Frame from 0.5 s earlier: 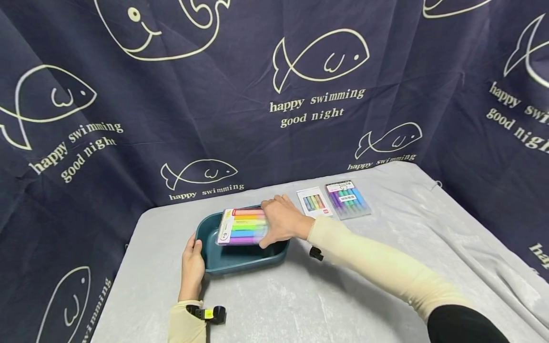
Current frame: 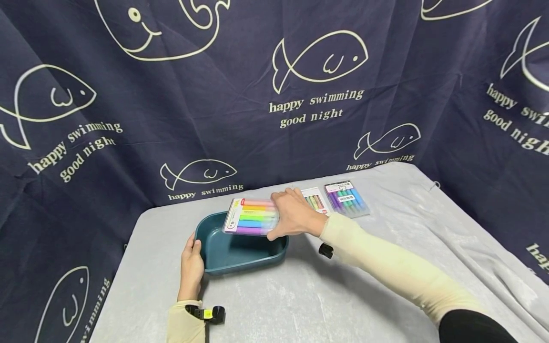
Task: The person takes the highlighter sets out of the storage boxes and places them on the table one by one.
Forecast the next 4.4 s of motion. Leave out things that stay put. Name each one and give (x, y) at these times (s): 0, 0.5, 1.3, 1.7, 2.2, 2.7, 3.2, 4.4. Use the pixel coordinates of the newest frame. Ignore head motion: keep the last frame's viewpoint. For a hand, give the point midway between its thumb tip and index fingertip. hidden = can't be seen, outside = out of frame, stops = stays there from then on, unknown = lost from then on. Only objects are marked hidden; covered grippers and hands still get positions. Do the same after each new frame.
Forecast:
pack of rainbow highlighters: (255, 217) (269, 206) (304, 189) (317, 183) (331, 177) (353, 176) (370, 178) hidden
right hand: (276, 224) (291, 212) (324, 196) (336, 194) (350, 187) (372, 185) (385, 193) unknown

